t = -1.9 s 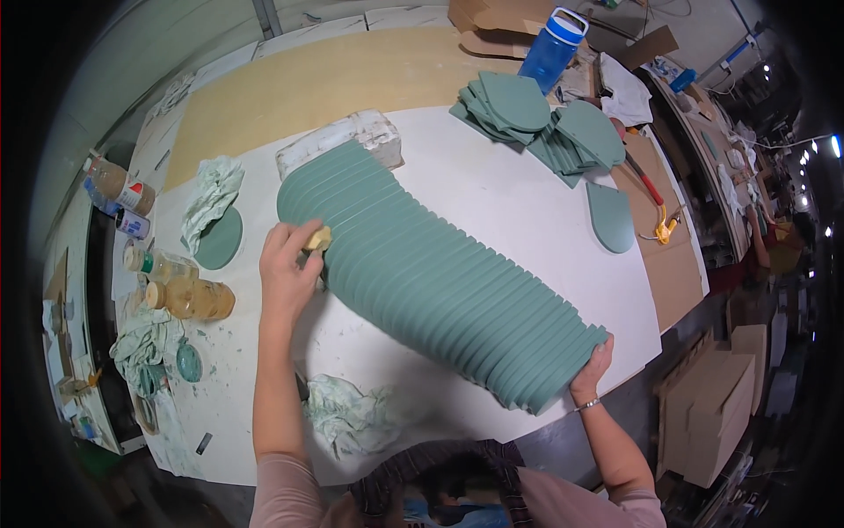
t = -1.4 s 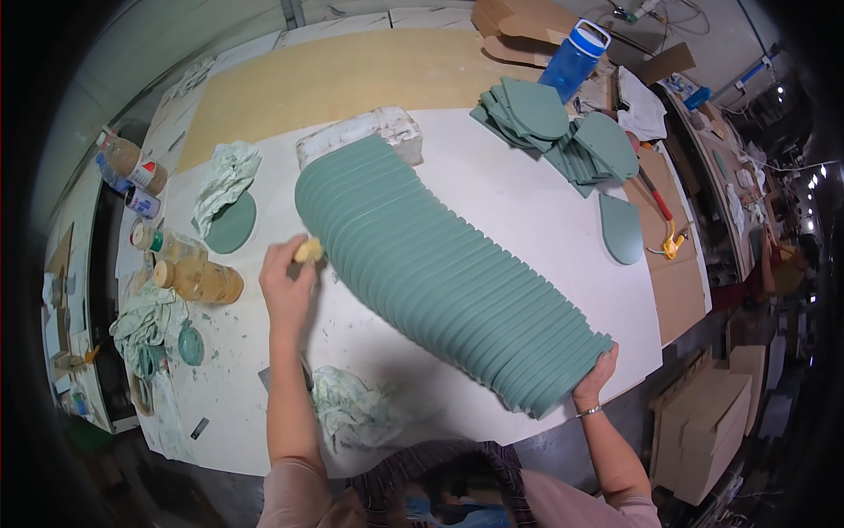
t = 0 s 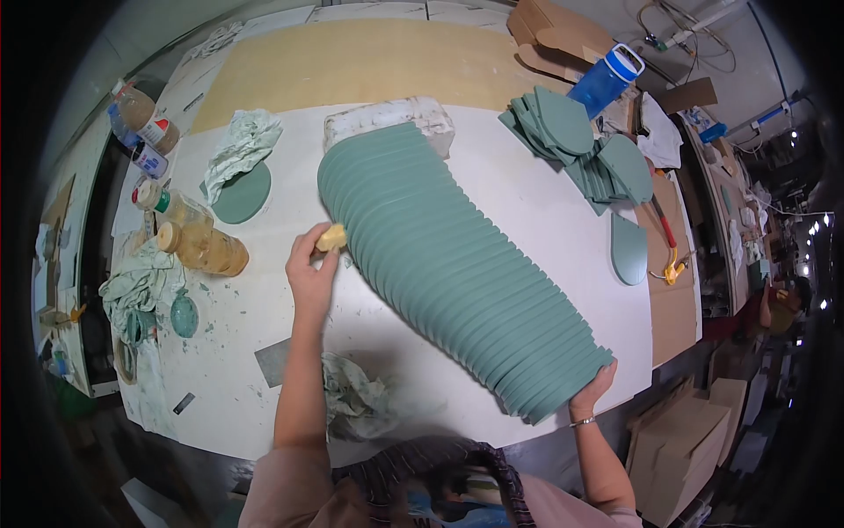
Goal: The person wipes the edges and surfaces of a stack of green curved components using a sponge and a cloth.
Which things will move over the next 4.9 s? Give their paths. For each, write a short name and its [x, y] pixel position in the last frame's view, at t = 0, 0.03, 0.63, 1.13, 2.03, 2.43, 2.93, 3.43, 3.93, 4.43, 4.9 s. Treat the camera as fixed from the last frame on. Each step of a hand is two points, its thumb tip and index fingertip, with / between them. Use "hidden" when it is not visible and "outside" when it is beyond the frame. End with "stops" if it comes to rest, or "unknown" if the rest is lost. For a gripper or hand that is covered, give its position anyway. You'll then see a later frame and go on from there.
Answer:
small yellow sponge: [332, 238] [332, 242] [328, 242] [324, 241] [405, 202] [467, 182] [353, 226] [341, 270] [356, 289] [354, 273] [360, 271]
left hand: [333, 248]/[327, 222] [333, 252]/[326, 227] [332, 248]/[322, 228] [330, 249]/[318, 231] [401, 210]/[406, 187] [463, 190]/[472, 171] [353, 241]/[355, 215] [346, 279]/[338, 261] [362, 298]/[351, 280] [361, 285]/[349, 264] [362, 287]/[356, 264]

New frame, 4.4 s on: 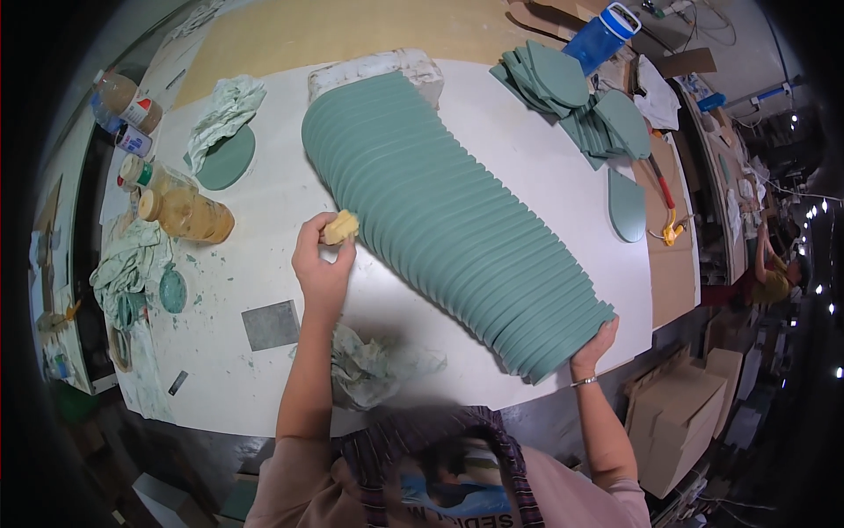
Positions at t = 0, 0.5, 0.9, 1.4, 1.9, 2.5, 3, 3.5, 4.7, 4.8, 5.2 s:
small yellow sponge: [340, 228] [346, 225] [345, 229] [370, 227] [358, 261] [474, 179] [454, 179] [378, 217] [189, 316] stops
crumpled green-stained white cloth: [368, 366] [368, 366] [368, 366] [368, 366] [368, 366] [368, 366] [368, 366] [368, 366] [368, 360] [359, 363] [556, 331]
left hand: [348, 240]/[335, 219] [349, 242]/[342, 218] [343, 245]/[342, 220] [367, 241]/[367, 216] [360, 270]/[355, 247] [461, 187]/[477, 164] [439, 188]/[453, 165] [368, 229]/[375, 198] [364, 367]/[352, 342] [379, 366]/[373, 343] [578, 338]/[601, 314]
right hand: [610, 318]/[597, 313] [608, 318]/[597, 311] [609, 317]/[599, 311] [608, 316]/[597, 311] [607, 319]/[595, 312] [605, 319]/[595, 313] [601, 320]/[594, 312] [595, 313]/[590, 307] [599, 310]/[595, 303] [597, 309]/[593, 303] [574, 325]/[581, 294]

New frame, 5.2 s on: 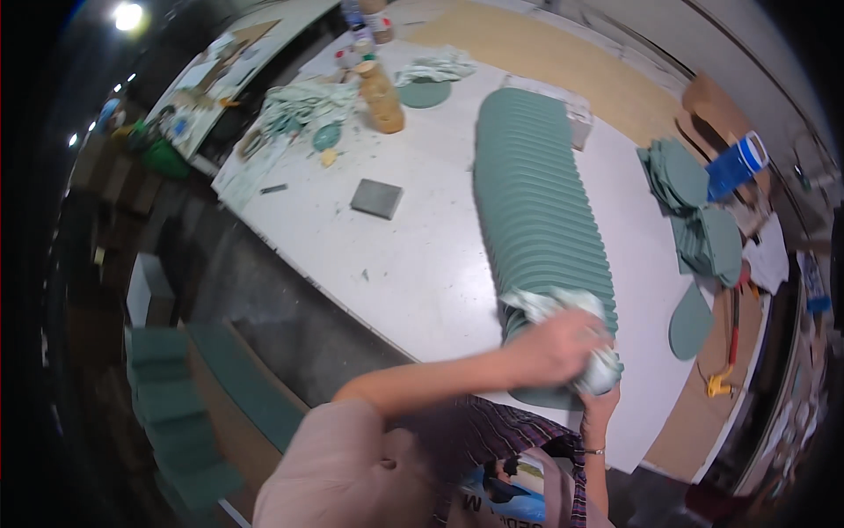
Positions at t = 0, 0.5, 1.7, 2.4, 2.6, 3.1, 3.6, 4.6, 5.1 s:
crumpled green-stained white cloth: [564, 330] [520, 327] [552, 334] [521, 312] [518, 297] [579, 275] [599, 282] [600, 281] [596, 225]
long stack of green curved panels: [543, 231] [544, 255] [554, 265] [552, 260] [548, 257] [547, 255] [550, 255] [556, 248] [555, 258]
left hand: [578, 358]/[609, 342] [505, 313]/[513, 291] [511, 341]/[542, 331] [481, 314]/[513, 306] [484, 298]/[506, 280] [567, 288]/[587, 283] [575, 274]/[590, 271] [566, 274]/[582, 267] [575, 214]/[597, 197]
right hand: [583, 382]/[606, 358] [565, 378]/[586, 355] [548, 379]/[587, 345] [553, 377]/[589, 332] [554, 377]/[586, 333] [555, 378]/[585, 331] [565, 373]/[586, 328] [567, 307]/[577, 275] [571, 304]/[577, 269]

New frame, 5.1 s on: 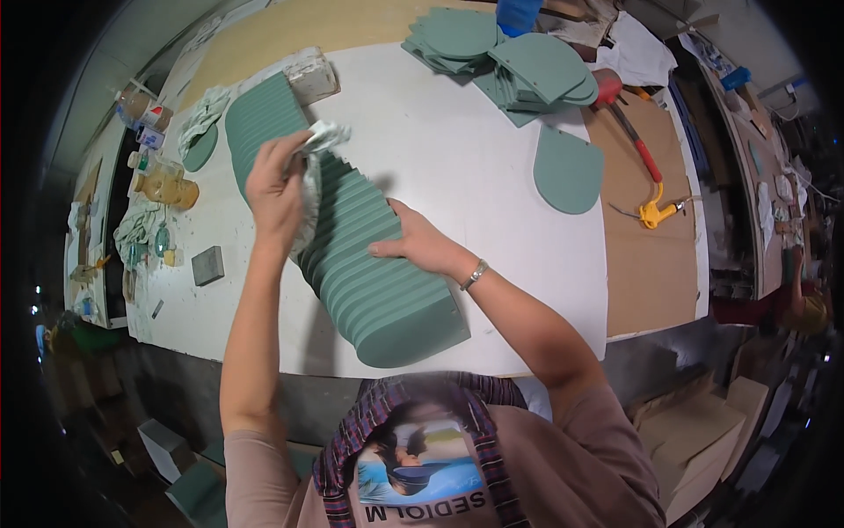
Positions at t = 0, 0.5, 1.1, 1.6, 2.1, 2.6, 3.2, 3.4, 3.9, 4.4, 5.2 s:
crumpled green-stained white cloth: [311, 172] [268, 239] [308, 191] [300, 189] [326, 174] [258, 225] [314, 184] [350, 161] [295, 172] [337, 148] [306, 153]
long stack of green curved panels: [332, 218] [327, 216] [320, 216] [317, 216] [319, 219] [321, 208] [327, 206] [312, 207] stops
left hand: [309, 170]/[314, 140] [249, 244]/[261, 223] [326, 195]/[345, 178] [324, 208]/[344, 185] [341, 170]/[359, 148] [242, 239]/[254, 221] [296, 186]/[308, 176] [334, 161]/[344, 151] [276, 175]/[289, 160] [312, 151]/[323, 143] [287, 163]/[295, 149]
right hand: [372, 250]/[375, 207] [374, 251]/[378, 205] [347, 235]/[355, 178] [345, 235]/[353, 184] [352, 228]/[361, 184] [357, 218]/[381, 181] [348, 218]/[388, 182] [334, 221]/[372, 185] [331, 219]/[368, 183] [332, 218]/[369, 183] [312, 192]/[347, 176]

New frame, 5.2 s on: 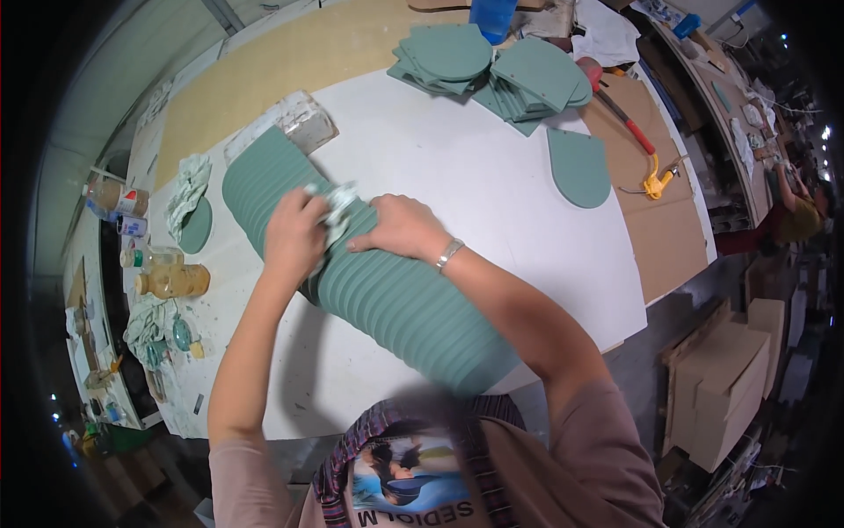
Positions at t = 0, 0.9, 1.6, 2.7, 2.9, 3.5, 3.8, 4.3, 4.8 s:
crumpled green-stained white cloth: [334, 211] [354, 214] [275, 256] [319, 318] [338, 321] [324, 307] [307, 309] [296, 267] [261, 248]
left hand: [315, 226]/[321, 209] [343, 224]/[340, 213] [267, 266]/[266, 257] [315, 347]/[324, 329] [348, 343]/[356, 332] [327, 329]/[332, 312] [318, 323]/[320, 309] [317, 268]/[316, 257] [264, 253]/[257, 240]
right hand: [355, 251]/[382, 224] [356, 252]/[381, 228] [361, 248]/[389, 222] [361, 243]/[384, 219] [357, 244]/[378, 224] [366, 236]/[385, 214] stops

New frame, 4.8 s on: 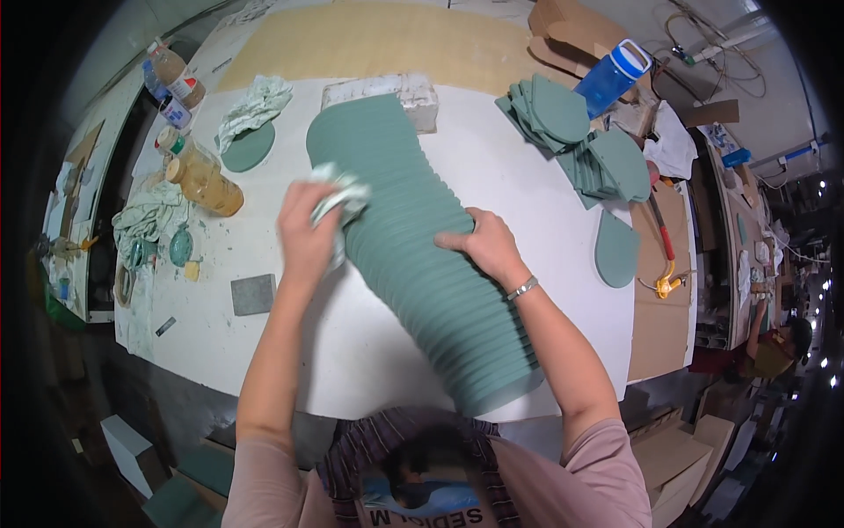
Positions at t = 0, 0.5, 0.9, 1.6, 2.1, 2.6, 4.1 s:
crumpled green-stained white cloth: [339, 201] [280, 175] [340, 141] [386, 111] [377, 105] [367, 112] [324, 158]
long stack of green curved panels: [414, 253] [405, 236] [410, 228] [402, 228] [398, 228] [398, 227] [405, 229]
left hand: [339, 206]/[339, 191] [273, 178]/[279, 161] [338, 154]/[348, 141] [379, 115]/[389, 95] [380, 113]/[390, 100] [375, 108]/[371, 98] [315, 173]/[332, 154]
right hand: [442, 239]/[461, 226] [428, 205]/[455, 163] [382, 169]/[383, 135] [381, 148]/[387, 129] [377, 150]/[387, 130] [378, 150]/[383, 134] [385, 146]/[391, 133]

